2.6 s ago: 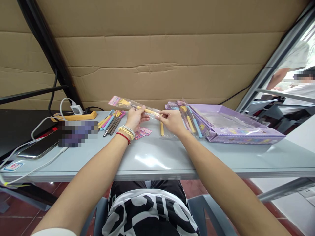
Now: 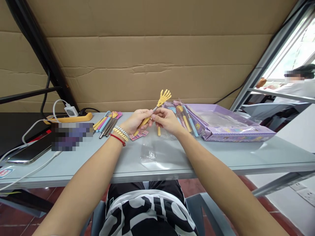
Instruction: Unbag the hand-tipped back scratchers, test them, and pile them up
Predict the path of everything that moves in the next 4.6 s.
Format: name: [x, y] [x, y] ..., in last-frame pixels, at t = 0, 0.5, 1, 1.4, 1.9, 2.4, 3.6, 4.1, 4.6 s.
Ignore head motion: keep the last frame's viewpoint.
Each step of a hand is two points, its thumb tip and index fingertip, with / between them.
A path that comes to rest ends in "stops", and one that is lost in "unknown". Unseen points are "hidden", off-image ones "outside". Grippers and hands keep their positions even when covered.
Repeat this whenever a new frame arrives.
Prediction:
yellow hand-tipped telescopic back scratcher: [153, 113] [154, 116] [173, 109] [176, 105] [185, 104] [195, 102] [221, 98] [202, 88] [195, 86]
yellow handle sleeve: [143, 125] [143, 126] [155, 117] [157, 119] [160, 122] [160, 121] hidden [102, 111] [101, 116]
left hand: [155, 110]/[151, 119] [156, 115]/[155, 121] [162, 120]/[157, 126] [160, 119]/[157, 125] [170, 127]/[162, 129] [172, 125]/[158, 129] [152, 126]/[141, 129] [106, 114]/[102, 114] [116, 110]/[111, 114]
right hand: [151, 116]/[154, 117] [155, 110]/[155, 113] [190, 88]/[189, 99] [164, 100]/[168, 111] [163, 106]/[177, 113] [171, 105]/[184, 111] [204, 91]/[204, 107] [179, 98]/[187, 108] [173, 98]/[181, 109]

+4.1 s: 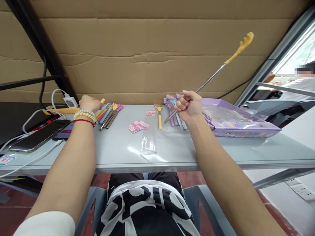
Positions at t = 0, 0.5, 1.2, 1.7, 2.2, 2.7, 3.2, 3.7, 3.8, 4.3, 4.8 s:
yellow hand-tipped telescopic back scratcher: [209, 79] [202, 76] [177, 104] [162, 106] [164, 101] [169, 110] [166, 117] [162, 115] [161, 115] [162, 111] [168, 105]
yellow handle sleeve: [102, 102] [101, 107] [99, 114] stops
clear plastic sleeve bag: [150, 134] [150, 134] [150, 134] [150, 134] [150, 134] [150, 134] [148, 163] [151, 183] [151, 182] [139, 171] [150, 163]
pink label card: [151, 113] [151, 113] [151, 113] [151, 113] [151, 113] [151, 113] [150, 126] [145, 135] [145, 135] [149, 126] [154, 117]
left hand: [106, 106]/[102, 106] [116, 102]/[111, 106] [148, 107]/[137, 114] [139, 105]/[127, 111] [151, 103]/[142, 113] [154, 116]/[150, 118] [155, 122]/[148, 127] [149, 133]/[145, 131] [147, 137]/[144, 133] [155, 122]/[151, 120] [157, 115]/[154, 108]
right hand: [183, 89]/[191, 101] [176, 90]/[184, 102] [206, 84]/[198, 92] [197, 85]/[187, 98] [174, 91]/[175, 96] [162, 96]/[166, 109] [156, 116]/[163, 119] [154, 120]/[163, 121] [154, 120]/[163, 121] [153, 119]/[165, 115] [158, 111]/[168, 111]

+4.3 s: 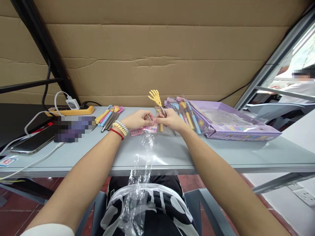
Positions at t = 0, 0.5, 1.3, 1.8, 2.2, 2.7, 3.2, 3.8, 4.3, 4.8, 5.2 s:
yellow hand-tipped telescopic back scratcher: [163, 113] [169, 108] [170, 107] [166, 110] [174, 107] [158, 118] [164, 115] [168, 110] [207, 98] [242, 104] [186, 101]
clear plastic sleeve bag: [142, 174] [153, 166] [151, 162] [142, 159] [139, 154] [109, 142] [146, 122] [153, 107] [197, 91] [232, 118] [232, 118]
pink label card: [150, 128] [155, 120] [156, 117] [155, 116] [160, 107] [141, 121] [137, 129] stops
left hand: [156, 125]/[152, 123] [158, 118]/[154, 111] [154, 118]/[157, 110] [154, 118]/[155, 106] [142, 121]/[146, 109] [128, 103]/[129, 99] [134, 100]/[129, 98] [154, 116]/[149, 118] [151, 109]/[149, 111] [153, 116]/[151, 117] [157, 117]/[154, 120]
right hand: [154, 121]/[166, 118] [159, 114]/[169, 114] [160, 110]/[169, 113] [157, 114]/[160, 117] [163, 106]/[168, 110] [149, 122]/[151, 122] [150, 114]/[158, 115] [155, 115]/[162, 111] [194, 95]/[198, 93] [251, 91]/[249, 95] [187, 89]/[182, 106]

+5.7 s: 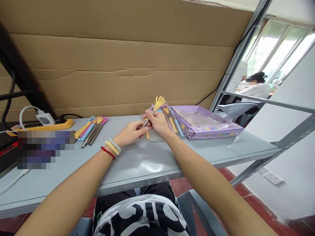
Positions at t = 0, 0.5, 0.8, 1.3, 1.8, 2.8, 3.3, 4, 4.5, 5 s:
yellow hand-tipped telescopic back scratcher: [152, 115] [150, 118] [139, 118] [88, 122] [90, 129] [92, 131] stops
left hand: [150, 127]/[146, 133] [145, 125]/[145, 129] [138, 122]/[140, 120] [95, 121]/[86, 121] [93, 125]/[87, 124] [121, 124]/[119, 122] [122, 125]/[120, 123] [127, 127]/[124, 125] [133, 131]/[130, 129] [136, 135]/[134, 132]
right hand: [146, 109]/[144, 119] [146, 109]/[150, 116] [144, 113]/[147, 120] [142, 120]/[147, 126] [141, 123]/[147, 128] [171, 107]/[172, 107] [186, 105]/[196, 104] [158, 119]/[158, 115] [157, 122]/[160, 119] [157, 122]/[159, 119]

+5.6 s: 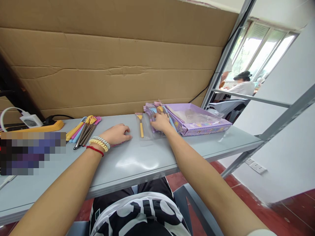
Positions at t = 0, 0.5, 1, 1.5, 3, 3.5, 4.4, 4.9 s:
yellow hand-tipped telescopic back scratcher: [141, 126] [141, 126] [141, 126] [141, 126] [141, 126] [134, 116] [112, 108] [111, 108]
clear plastic sleeve bag: [141, 127] [141, 127] [141, 127] [141, 127] [141, 127] [133, 114] [104, 104] [103, 103]
left hand: [131, 136]/[129, 133] [131, 137]/[129, 134] [131, 137]/[129, 135] [132, 138]/[129, 135] [132, 138]/[129, 135] [135, 124]/[131, 131] [124, 113]/[124, 117] [122, 110]/[122, 114]
right hand: [152, 123]/[153, 118] [152, 124]/[153, 120] [159, 117]/[160, 113] [163, 118]/[163, 117] unknown

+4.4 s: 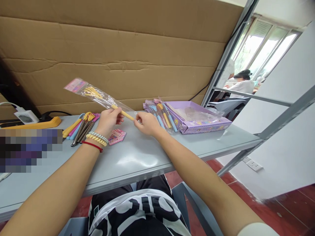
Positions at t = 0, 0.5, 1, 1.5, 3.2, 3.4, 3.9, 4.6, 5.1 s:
yellow hand-tipped telescopic back scratcher: [110, 105] [109, 104] [111, 104] [113, 105] [158, 89] [166, 88] [165, 101] [144, 111] [137, 117]
clear plastic sleeve bag: [102, 100] [101, 99] [106, 101] [105, 102] hidden [129, 123] [141, 136] stops
right hand: [135, 121]/[136, 123] [135, 117]/[134, 116] [134, 116]/[133, 114] [135, 117]/[133, 116] [168, 99]/[169, 100] [156, 101]/[160, 98] [147, 101]/[145, 107] [150, 101]/[149, 106] [139, 110]/[138, 115]

